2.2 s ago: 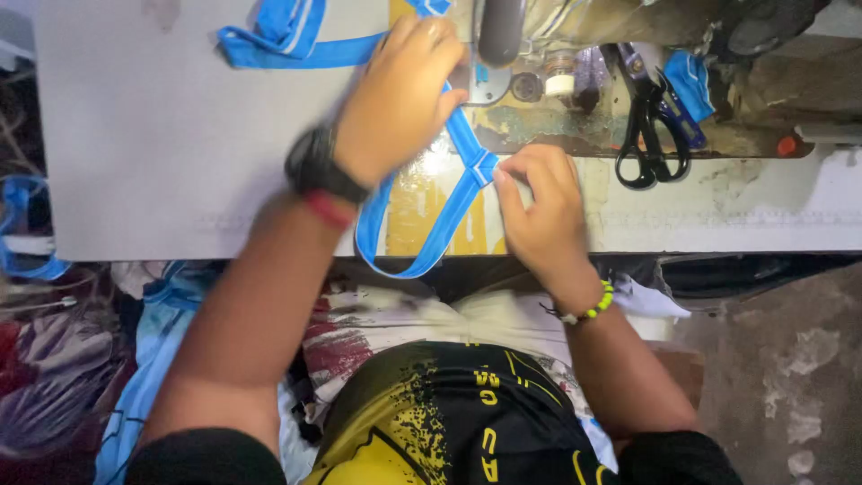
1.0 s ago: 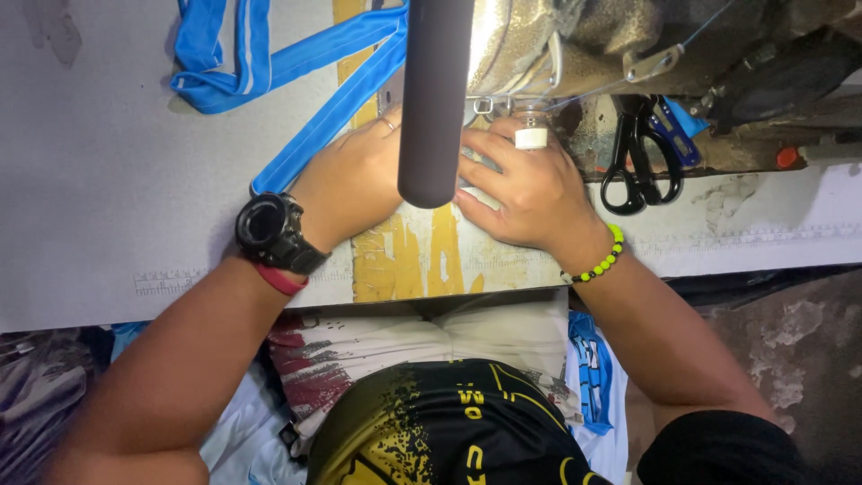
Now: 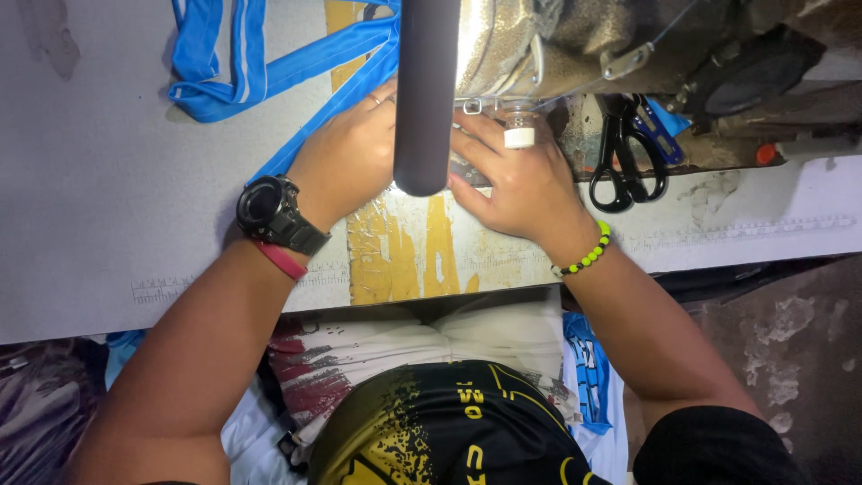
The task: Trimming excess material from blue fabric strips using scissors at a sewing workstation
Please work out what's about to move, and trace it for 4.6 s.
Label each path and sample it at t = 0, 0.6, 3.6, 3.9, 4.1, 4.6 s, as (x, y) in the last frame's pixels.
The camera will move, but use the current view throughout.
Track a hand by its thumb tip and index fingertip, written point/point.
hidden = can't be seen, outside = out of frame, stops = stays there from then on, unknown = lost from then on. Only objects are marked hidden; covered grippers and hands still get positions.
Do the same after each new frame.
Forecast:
blue fabric loop with white stripe: (337, 105) (349, 98) (369, 52) (363, 44) (368, 35) (439, 164)
left hand: (411, 125)/(429, 117) (428, 133)/(429, 129) (432, 108)/(435, 101) (440, 101)/(438, 93) (439, 90)/(445, 75) (429, 127)/(423, 99)
right hand: (451, 170)/(441, 131) (731, 176)/(809, 140) unknown

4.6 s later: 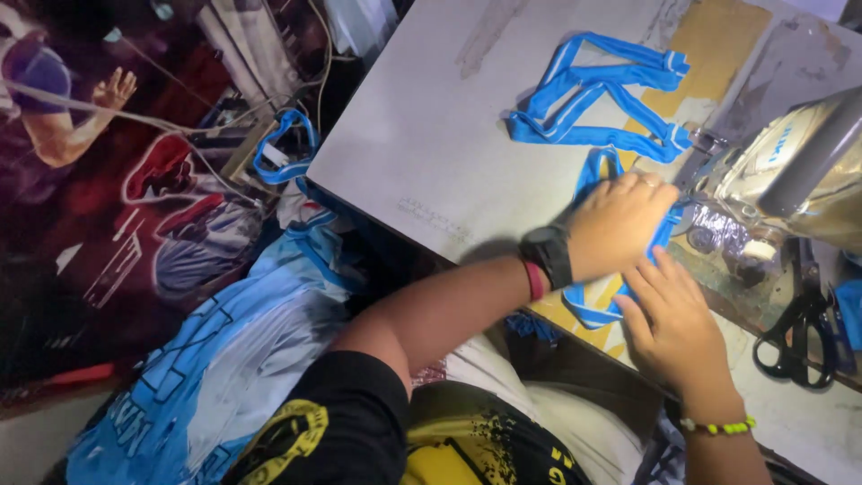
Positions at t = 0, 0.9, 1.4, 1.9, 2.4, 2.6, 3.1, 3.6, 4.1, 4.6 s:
left hand: (656, 222)/(665, 202) (647, 247)/(671, 204) (645, 258)/(658, 214) (644, 259)/(657, 222) (647, 257)/(663, 219) (648, 257)/(663, 219) (646, 255)/(654, 217) (649, 256)/(662, 213) (655, 256)/(668, 215) (648, 257)/(661, 211)
right hand: (623, 299)/(626, 272) (617, 303)/(626, 280) (608, 307)/(614, 284) (667, 234)/(682, 220) (657, 238)/(669, 222) (660, 242)/(668, 222) (656, 243)/(679, 223) (656, 244)/(673, 222) (657, 244)/(675, 226) (663, 247)/(683, 230)

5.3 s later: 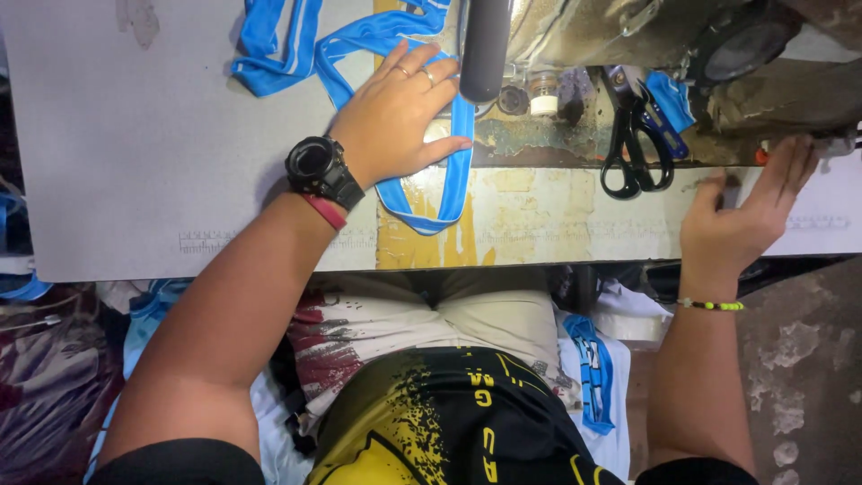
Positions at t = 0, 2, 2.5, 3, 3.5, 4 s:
large black scissors: (633, 135) (633, 135) (627, 150) (550, 238) (467, 246) (438, 235)
blue fabric loop with white stripe: (455, 151) (350, 169) (352, 171) (344, 176) (338, 176) (335, 178)
left hand: (470, 144)/(458, 88) (375, 182)/(328, 86) (378, 175)/(343, 94) (350, 147)/(324, 100) (360, 168)/(323, 94) (360, 188)/(309, 105)
right hand: (730, 170)/(792, 140) (639, 168)/(659, 138) (632, 163)/(633, 153) (554, 281)/(560, 291) (487, 300)/(503, 304) (459, 283)/(477, 293)

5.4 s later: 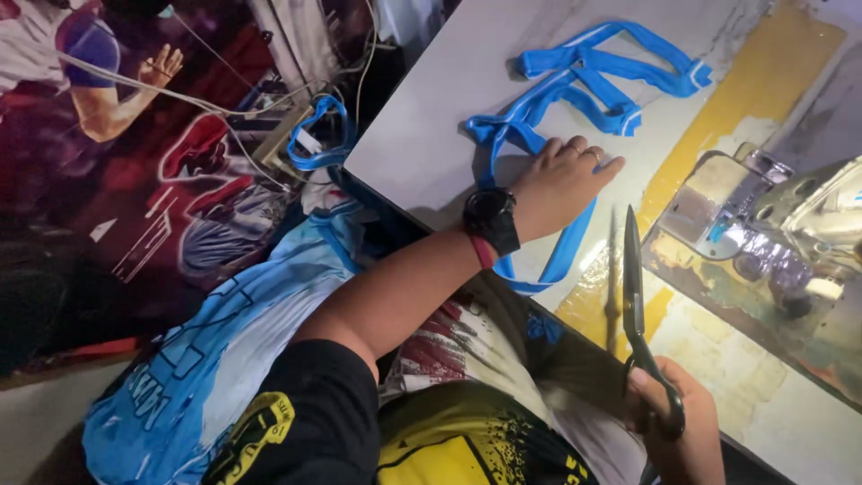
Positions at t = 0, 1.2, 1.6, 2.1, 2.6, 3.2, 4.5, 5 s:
large black scissors: (636, 330) (625, 326) (636, 329) (554, 306) (537, 293) (545, 297) (530, 288) (553, 295)
blue fabric loop with white stripe: (566, 236) (566, 226) (511, 214) (508, 217) (508, 217) (509, 216) (502, 216) (494, 213)
left hand: (583, 174)/(617, 159) (562, 179)/(579, 182) (525, 176)/(510, 154) (502, 176)/(498, 175) (501, 182)/(495, 178) (494, 177)/(489, 175) (487, 177)/(482, 172) (465, 188)/(478, 188)
right hand: (631, 371)/(636, 397) (612, 372)/(634, 395) (623, 382)/(631, 397) (542, 372)/(557, 366) (524, 352)/(545, 347) (531, 355)/(544, 353) (522, 350)/(543, 345) (546, 361)/(558, 353)

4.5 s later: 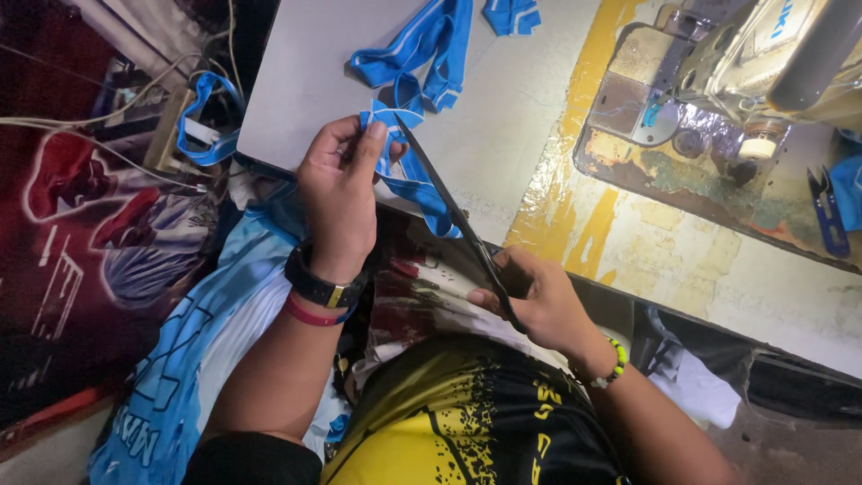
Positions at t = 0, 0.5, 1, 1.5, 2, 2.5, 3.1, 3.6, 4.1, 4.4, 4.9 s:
large black scissors: (466, 232) (492, 232) (462, 236) (559, 221) (674, 202) (666, 173) (543, 248) (542, 259) (538, 256) stops
blue fabric loop with white stripe: (411, 164) (396, 165) (378, 183) (328, 196) (501, 318) (489, 268) (471, 176) (515, 183) (516, 181) stops
left hand: (379, 126)/(376, 121) (359, 144)/(370, 141) (346, 153)/(362, 160) (365, 161)/(359, 143) (452, 289)/(470, 294) (506, 296)/(503, 251) (496, 164)/(480, 189) (525, 164)/(513, 189) (529, 168)/(512, 171) (533, 166)/(517, 167) (538, 165)/(523, 170)
right hand: (472, 297)/(494, 286) (498, 301)/(511, 289) (491, 304)/(496, 291) (521, 297)/(546, 266) (576, 295)/(626, 284) (556, 266)/(592, 267) (511, 310)/(529, 299) (512, 324)/(529, 309) (512, 308)/(531, 304) (513, 303)/(534, 304) (516, 296)/(533, 304)

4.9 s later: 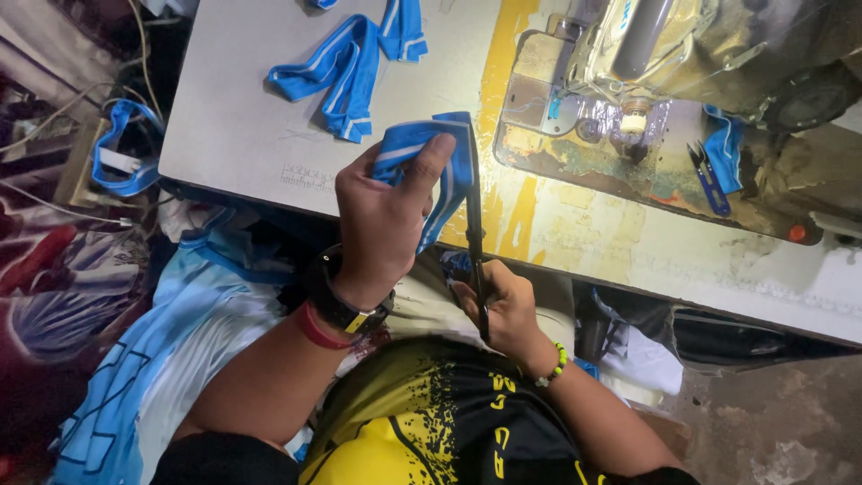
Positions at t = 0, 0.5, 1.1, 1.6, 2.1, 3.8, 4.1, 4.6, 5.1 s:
large black scissors: (475, 240) (478, 241) (461, 259) (462, 264) (464, 246) hidden (594, 317) (445, 256) (414, 257)
blue fabric loop with white stripe: (431, 162) (415, 129) (394, 121) (404, 143) (411, 148) (688, 181) stops
left hand: (448, 151)/(439, 160) (413, 133)/(417, 128) (390, 132)/(391, 125) (413, 144)/(412, 139) (425, 149)/(423, 153) (588, 222)/(593, 207) (482, 267)/(500, 215) (310, 147)/(305, 137) (310, 181)/(312, 181)
right hand: (457, 285)/(474, 291) (458, 309)/(475, 303) (452, 335)/(464, 324) (451, 329)/(469, 319) (451, 312)/(472, 309) unknown

